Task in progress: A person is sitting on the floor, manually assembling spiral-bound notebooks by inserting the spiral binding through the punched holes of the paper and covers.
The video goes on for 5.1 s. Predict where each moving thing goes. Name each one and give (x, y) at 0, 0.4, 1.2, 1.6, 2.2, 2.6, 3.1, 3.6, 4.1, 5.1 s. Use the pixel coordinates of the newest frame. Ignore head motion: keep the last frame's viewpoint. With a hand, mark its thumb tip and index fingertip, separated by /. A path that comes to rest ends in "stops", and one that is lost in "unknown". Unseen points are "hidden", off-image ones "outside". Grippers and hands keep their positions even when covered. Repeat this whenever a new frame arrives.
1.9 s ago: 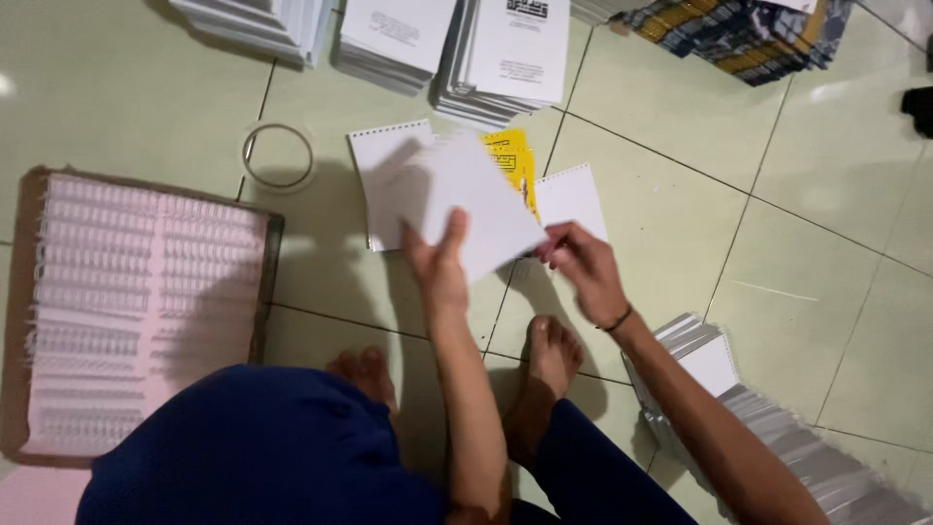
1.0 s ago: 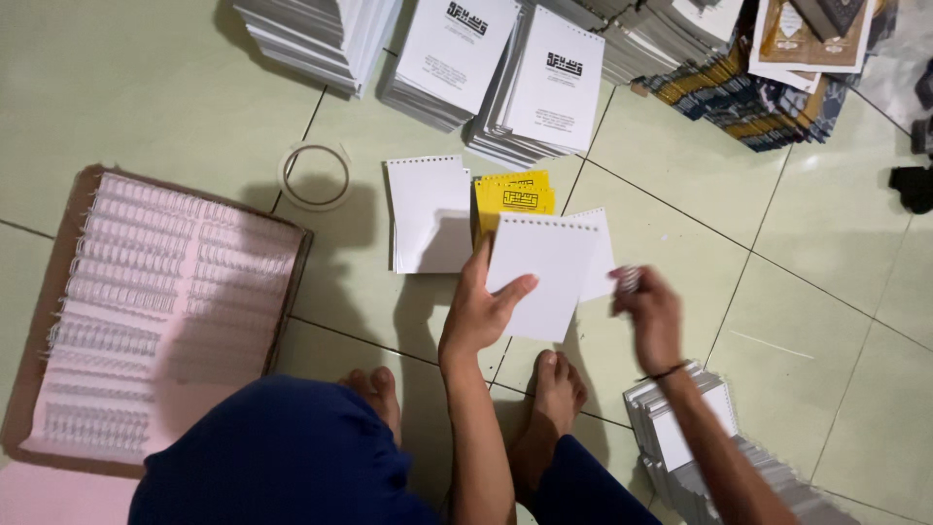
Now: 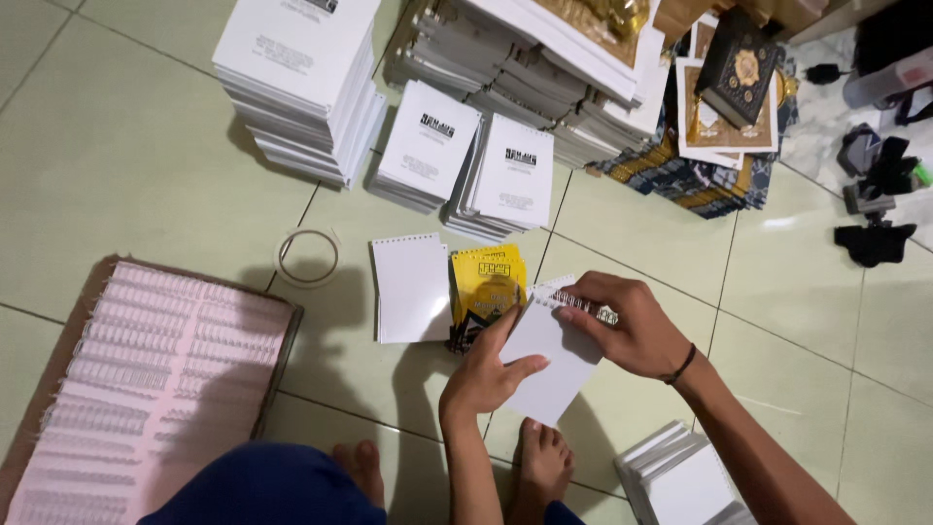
blank white punched notebook block: (551, 354) (562, 369) (559, 370) (566, 362) (563, 352) (577, 351) (577, 345) (574, 333) (581, 328) (587, 338)
white spiral binding wire: (583, 305) (589, 316) (605, 329) (585, 300) (594, 298) (604, 296) (607, 295) (596, 293) (602, 286) (618, 329)
left hand: (553, 358)/(535, 301) (564, 366)/(540, 305) (573, 370)/(536, 305) (585, 354)/(543, 297) (580, 342)/(541, 289) (591, 349)/(558, 289) (595, 348)/(550, 287) (572, 341)/(535, 283) (578, 334)/(570, 308) (543, 347)/(595, 315)
right hand: (560, 310)/(554, 304) (560, 326)/(567, 331) (566, 306)/(572, 318) (570, 294)/(579, 310) (580, 298)/(586, 308) (579, 297)/(583, 304) (599, 307)/(601, 303) (617, 307)/(613, 299) (619, 307)/(606, 280) (620, 346)/(614, 318)

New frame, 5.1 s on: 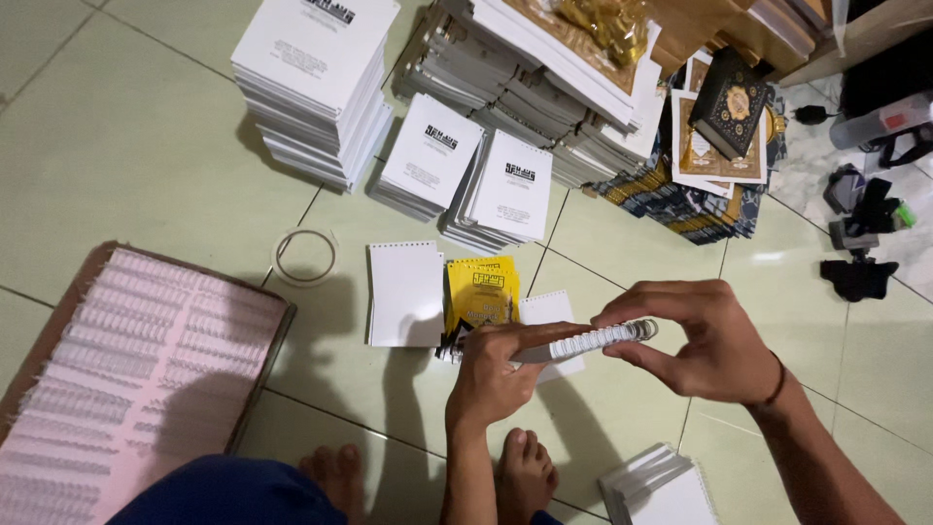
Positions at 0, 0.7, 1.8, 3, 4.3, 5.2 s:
blank white punched notebook block: (571, 347) (552, 366) (561, 356) (540, 388) (534, 399) (532, 388)
white spiral binding wire: (601, 338) (569, 412) (555, 405) (569, 449) (563, 461) (562, 440)
left hand: (528, 357)/(580, 326) (520, 379)/(574, 347) (560, 352)/(575, 339) (505, 403)/(568, 384) (517, 399)/(562, 385) (531, 395)/(556, 376)
right hand: (602, 356)/(597, 327) (582, 394)/(597, 394) (547, 409)/(556, 400) (596, 422)/(614, 407) (580, 445)/(587, 428) (588, 425)/(592, 403)

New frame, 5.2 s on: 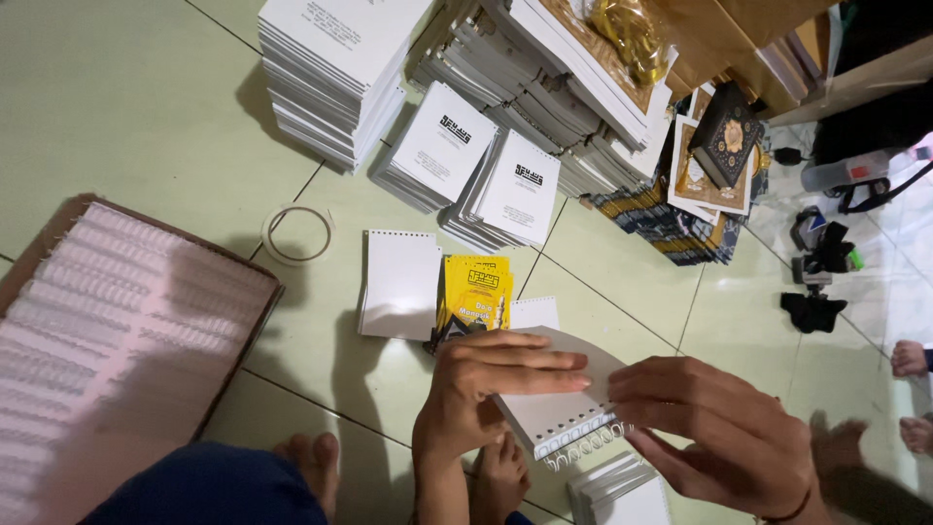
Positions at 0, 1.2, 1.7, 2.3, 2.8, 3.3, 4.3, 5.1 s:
blank white punched notebook block: (557, 391) outside (680, 248) (827, 289) (747, 367) (582, 315) (929, 372) (824, 376)
white spiral binding wire: (588, 445) (876, 340) (811, 242) (760, 283) (659, 331) (560, 298) (726, 375) (716, 363)
left hand: (551, 397)/(581, 381) (795, 255)/(909, 260) (521, 252)/(526, 255) (607, 284)/(652, 254) (585, 325)/(618, 311) (466, 293)/(538, 284) (656, 313)/(690, 296) (645, 342)/(673, 312)
right hand: (615, 432)/(621, 411) (907, 334)/outside (813, 232)/(810, 223) (805, 303)/(802, 282) (711, 345)/(710, 335) (593, 323)/(607, 295) (720, 409)/(750, 345) (701, 381)/(703, 369)

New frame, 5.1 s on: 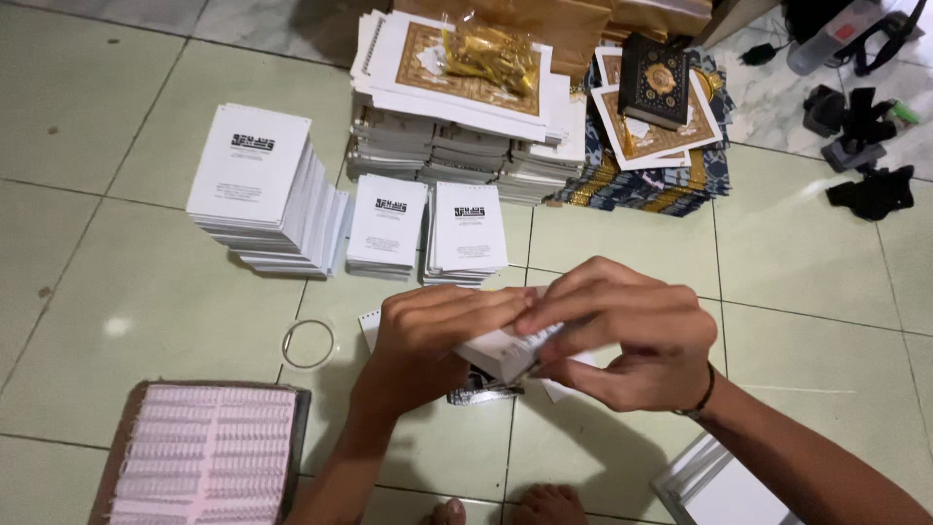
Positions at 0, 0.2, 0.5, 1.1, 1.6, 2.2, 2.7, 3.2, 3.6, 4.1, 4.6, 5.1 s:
blank white punched notebook block: (513, 347) (512, 306) (494, 315) (507, 343) (527, 348) (635, 325) (782, 445) (771, 498) (745, 495) stops
white spiral binding wire: (545, 344) (532, 303) (495, 288) (475, 328) (492, 313) (609, 281) (810, 401) (790, 476) hidden hidden hidden hidden
left hand: (522, 341)/(529, 306) (503, 320)/(500, 287) (500, 330)/(474, 298) (479, 339)/(478, 319) (509, 327)/(495, 312) (598, 317)/(581, 288) (782, 436)/(762, 405) (745, 502)/(737, 469) (686, 380)/(681, 361) (458, 320)/(453, 316) (471, 343)/(463, 332) (462, 341)/(455, 334)
right hand: (532, 366)/(540, 353) (568, 344)/(544, 254) (524, 326)/(505, 317) (523, 340)/(544, 336) (540, 346)/(561, 347) (642, 330)/(657, 340) (786, 462)/(843, 460) outside/(810, 517) (691, 379)/(703, 353) (471, 275)/(446, 249) (470, 276)/(431, 256) (475, 282)/(445, 261)

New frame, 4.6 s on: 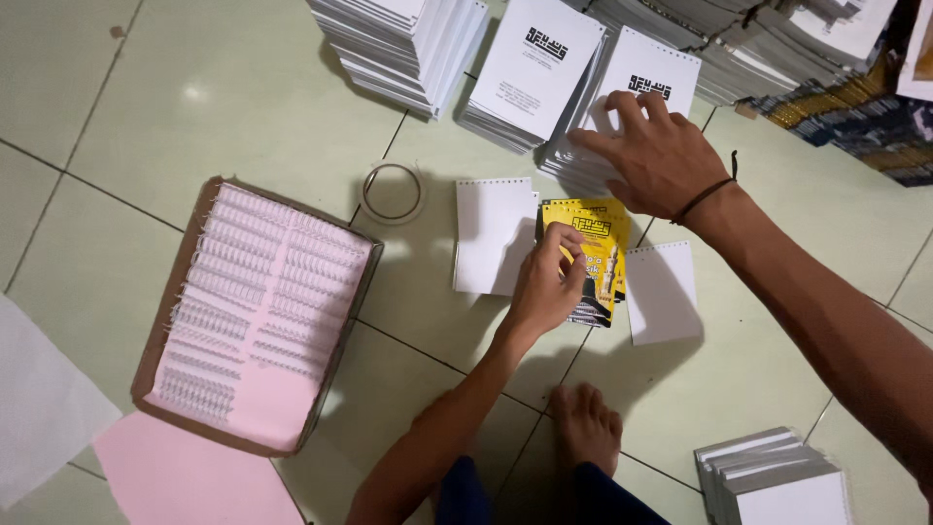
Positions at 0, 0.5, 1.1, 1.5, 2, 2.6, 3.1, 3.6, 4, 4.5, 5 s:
white page block with black logo: (644, 99) (644, 99) (661, 100) (662, 99) (673, 85) (685, 174) (632, 271) (629, 294) (597, 293) (601, 279) (601, 265)
left hand: (583, 261)/(578, 245) (574, 255)/(568, 244) (579, 256)/(572, 246) (579, 261)/(576, 243) (577, 253)/(570, 245) (607, 222)/(618, 206) (600, 278)/(603, 253) (612, 300)/(610, 280) (598, 295)/(603, 282) (603, 291)/(579, 257) (580, 230)/(581, 233)
right hand: (614, 178)/(577, 136) (616, 189)/(592, 149) (609, 190)/(622, 151) (631, 158)/(633, 143) (694, 116)/(677, 111) (680, 270)/(678, 220) (623, 286)/(663, 247) (632, 296)/(655, 279) (620, 320)/(612, 281) (606, 285)/(614, 271) (608, 273)/(622, 264)

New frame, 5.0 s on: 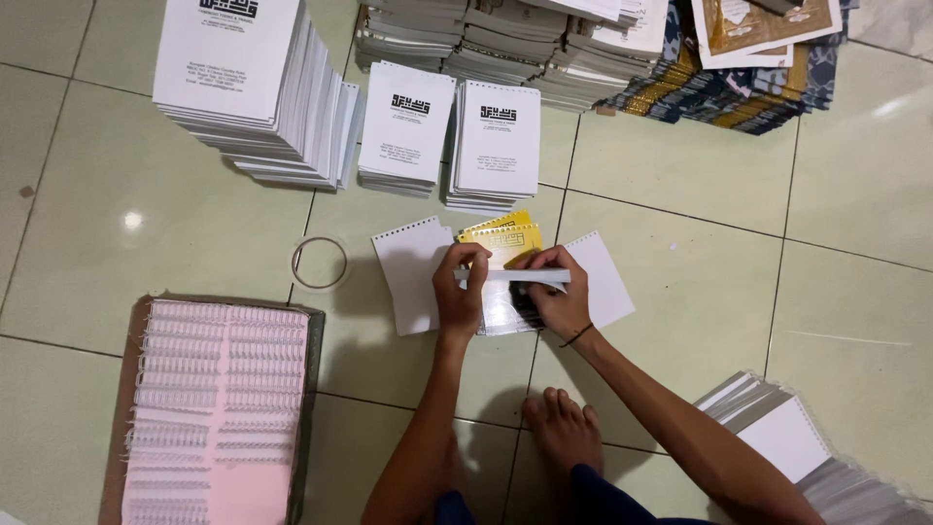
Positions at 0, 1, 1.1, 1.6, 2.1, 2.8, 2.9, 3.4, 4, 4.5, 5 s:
white page block with black logo: (513, 277) (518, 274) (523, 287) (509, 314) (428, 299) (425, 300) (422, 300) (409, 309) (371, 325) (366, 332) (368, 333)
yellow printed cover: (507, 279) (507, 279) (507, 279) (507, 279) (514, 277) (545, 263) (541, 268) (475, 283) (374, 328) (367, 337) (367, 336)
glossy white punched cover: (413, 274) (413, 274) (413, 274) (413, 274) (413, 274) (413, 274) (413, 274) (413, 274) (413, 274) (411, 275) (437, 247)
left hand: (479, 252)/(485, 254) (500, 278)/(490, 274) (500, 294)/(489, 289) (512, 308)/(478, 269) (430, 302)/(398, 281) (426, 302)/(397, 286) (421, 303)/(394, 286) (409, 302)/(390, 286) (382, 322)/(344, 313) (373, 327)/(340, 323) (374, 330)/(343, 319)
right hand: (524, 282)/(531, 270) (538, 277)/(558, 237) (543, 286)/(549, 232) (529, 283)/(527, 228) (528, 294)/(557, 272) (571, 263)/(573, 281) (566, 267)/(568, 288) (503, 274)/(511, 299) (435, 298)/(454, 271) (446, 287)/(469, 272) (475, 271)/(482, 283)

